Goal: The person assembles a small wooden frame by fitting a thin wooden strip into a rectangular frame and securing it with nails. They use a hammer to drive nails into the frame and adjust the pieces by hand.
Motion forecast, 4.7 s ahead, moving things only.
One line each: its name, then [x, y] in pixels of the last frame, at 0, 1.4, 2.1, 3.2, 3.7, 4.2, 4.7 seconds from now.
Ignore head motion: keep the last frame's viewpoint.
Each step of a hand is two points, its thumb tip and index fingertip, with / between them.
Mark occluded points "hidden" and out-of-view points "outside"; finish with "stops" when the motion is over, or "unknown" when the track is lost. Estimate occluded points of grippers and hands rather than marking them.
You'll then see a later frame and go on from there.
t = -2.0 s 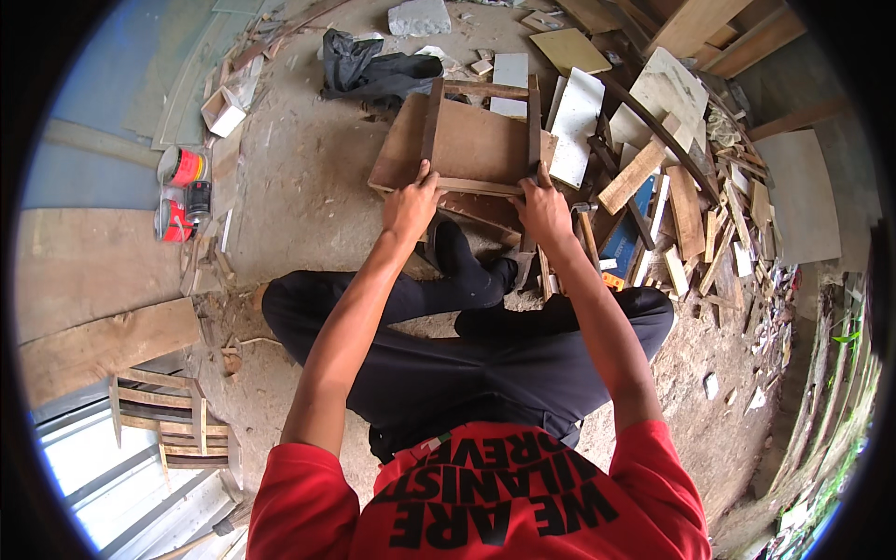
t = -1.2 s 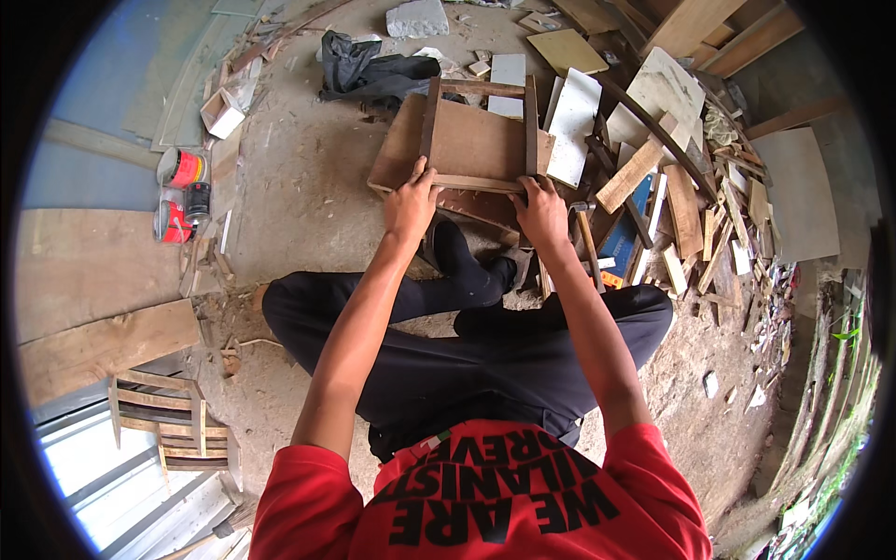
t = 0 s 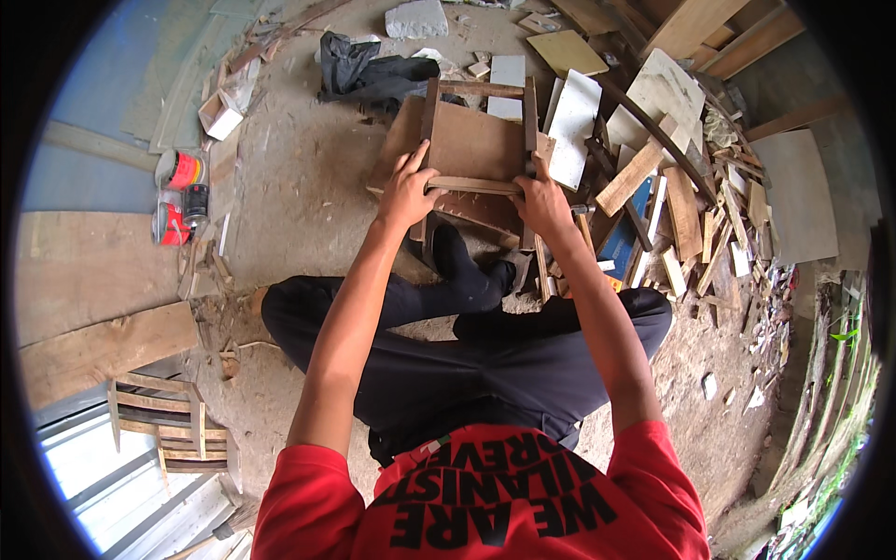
left hand: [442, 191]/[437, 175] [441, 185]/[434, 166] [441, 189]/[434, 173] [437, 187]/[434, 169] [439, 191]/[436, 172] [437, 190]/[433, 171] [424, 179]/[420, 160]
right hand: [515, 200]/[517, 183] [512, 195]/[520, 172] [517, 194]/[523, 176] [514, 194]/[520, 176] [514, 195]/[526, 173] [511, 194]/[525, 172] [514, 191]/[544, 168]

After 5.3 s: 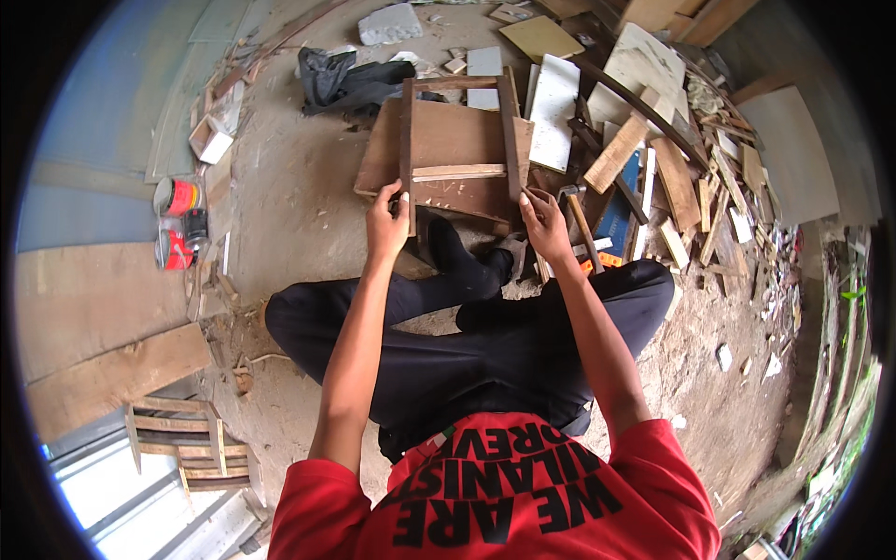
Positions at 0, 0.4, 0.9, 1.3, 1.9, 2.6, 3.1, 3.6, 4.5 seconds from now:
dark wooden frame: [458, 140] [467, 146] [464, 147] [459, 143] [460, 115] [467, 111] [454, 130] [447, 136] [446, 148]
thin light wooden strip: [458, 172] [461, 171] [457, 171] [454, 172] [476, 140] [486, 135] [486, 151] [483, 152] [485, 162]
left hand: [410, 194]/[402, 180] [429, 191]/[421, 172] [434, 159]/[417, 142] [400, 195]/[391, 181] [473, 187]/[470, 182] [467, 168]/[472, 140] [468, 176]/[469, 155] [467, 184]/[462, 161] [474, 184]/[467, 165]
right hand: [526, 200]/[530, 191] [581, 214]/[594, 218] [553, 201]/[560, 210] [499, 212]/[517, 195] [522, 151]/[517, 111] [533, 155]/[558, 108] [504, 184]/[514, 157] [501, 181]/[503, 160] [477, 182]/[486, 162]

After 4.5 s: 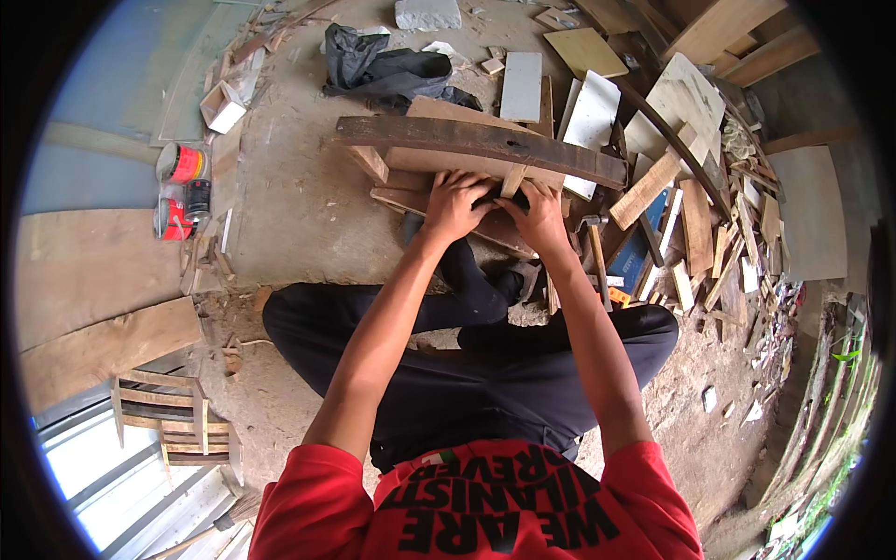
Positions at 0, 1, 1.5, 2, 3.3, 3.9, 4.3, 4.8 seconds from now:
dark wooden frame: [473, 160] [481, 146] [464, 142] [466, 154] [477, 159] [478, 154] [464, 166] [453, 236]
left hand: [497, 203]/[493, 181] [503, 157]/[507, 121] [507, 161]/[515, 127] [516, 169]/[517, 132] [510, 167]/[520, 141] [512, 166]/[519, 133] [507, 172]/[506, 137] [495, 200]/[516, 161]
right hand: [502, 201]/[513, 181] [509, 203]/[527, 173] [494, 169]/[507, 148] [505, 172]/[511, 147] [538, 162]/[528, 161] [517, 179]/[525, 154] [500, 207]/[509, 177] [511, 222]/[513, 195]

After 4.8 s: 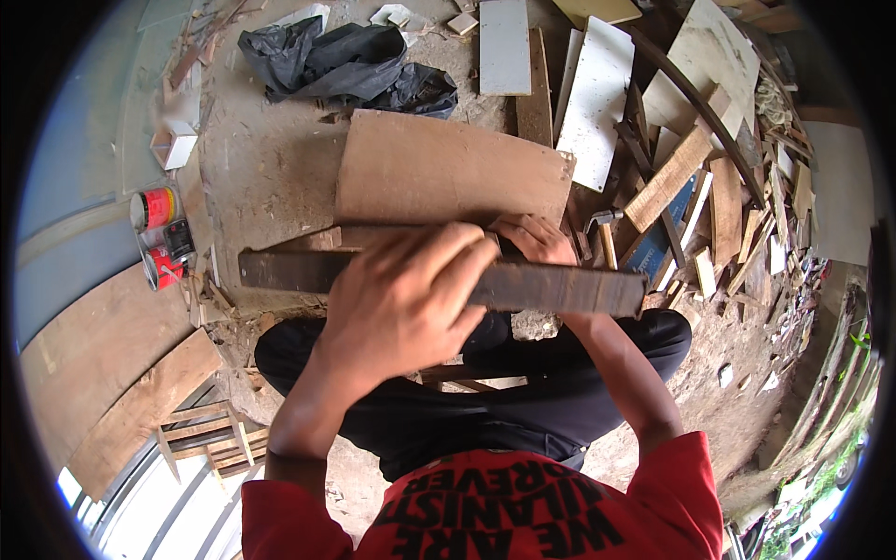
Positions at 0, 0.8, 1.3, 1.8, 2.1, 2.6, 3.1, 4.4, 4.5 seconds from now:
dark wooden frame: [437, 266] [434, 280] [443, 279] [452, 250] [440, 229] [434, 250] [419, 251] stops
left hand: [462, 299]/[485, 253] [479, 314]/[482, 259] [485, 301]/[478, 256] [479, 270]/[471, 231] [491, 253]/[474, 198] [408, 268]/[405, 258] [426, 104]/[413, 99] [422, 117]/[417, 122] [421, 117]/[415, 121]
right hand: [500, 260]/[499, 228] [501, 274]/[498, 234] [496, 260]/[497, 233] [488, 243]/[491, 214] [482, 238]/[493, 186] [551, 218]/[558, 179] [488, 102]/[490, 93] [392, 84]/[386, 81] [400, 92]/[389, 85]

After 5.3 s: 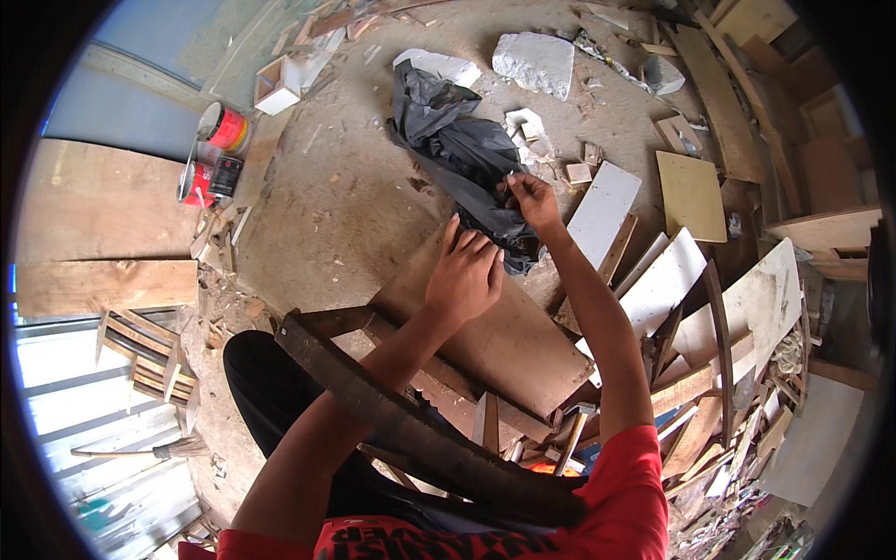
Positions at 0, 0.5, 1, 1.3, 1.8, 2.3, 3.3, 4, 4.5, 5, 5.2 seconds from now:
dark wooden frame: [427, 406] [427, 406] [427, 406] [427, 406] [427, 406] [429, 409] [444, 395] [454, 384] [447, 391] [464, 396] [455, 391]
thin light wooden strip: [487, 421] [487, 421] [487, 421] [487, 421] [487, 421] [487, 421] [479, 425] [476, 437] stops
hammer with wooden handle: [571, 440] [571, 440] [571, 440] [571, 440] [571, 440] [571, 440] [571, 440] [571, 440] [571, 440] [581, 424] [580, 407]
small metal nail: [508, 185] [552, 164] [519, 270] [493, 340] [451, 442] [509, 457] [516, 438] [515, 429] [517, 426] [519, 420] [514, 415]
left hand: [501, 255]/[492, 257] [502, 251]/[493, 253] [503, 238]/[498, 238] [446, 316]/[453, 305] [443, 443]/[450, 434] [424, 450]/[431, 440] [478, 414]/[491, 401] [482, 422]/[493, 405] [519, 432]/[524, 413] [516, 430]/[513, 410] [510, 425]/[507, 403]
right hand: [509, 178]/[503, 183] [565, 163]/[555, 159] [628, 425]/[632, 406] [544, 478]/[545, 469] [458, 457]/[468, 451] [510, 466]/[520, 467] [520, 449]/[543, 440] [520, 444]/[542, 428] [520, 444]/[539, 433] [583, 419]/[598, 423] [568, 410]/[582, 412]

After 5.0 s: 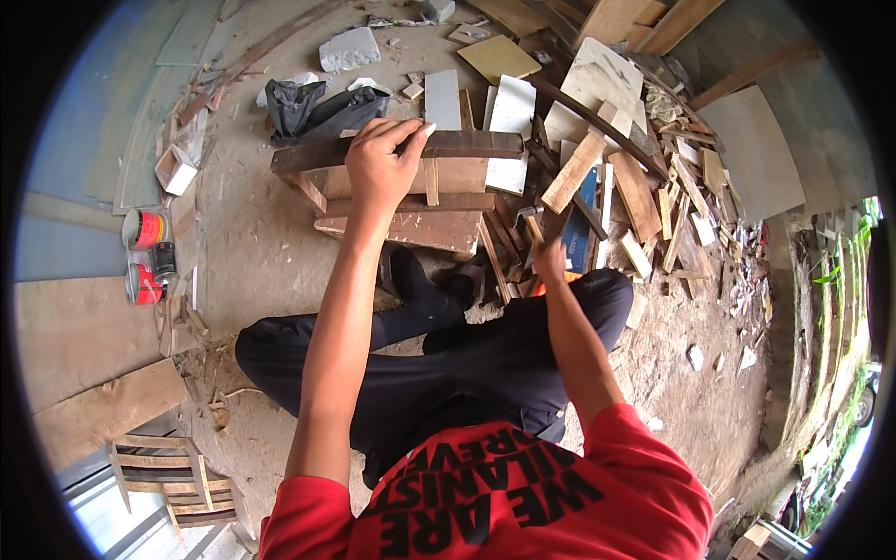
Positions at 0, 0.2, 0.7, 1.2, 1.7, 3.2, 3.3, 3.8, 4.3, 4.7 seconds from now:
hammer with wooden handle: [538, 237] [531, 236] [593, 131] [468, 101] [468, 109] [467, 113] [466, 102] [463, 106] [463, 105] [470, 112]
right hand: [538, 236]/[551, 233] [526, 248]/[538, 242] [580, 149]/[570, 157] [516, 142]/[519, 126] [508, 143]/[515, 130] [508, 152]/[520, 133] [509, 151]/[520, 135] [505, 149]/[516, 136] [504, 152]/[520, 148] [511, 148]/[526, 139]

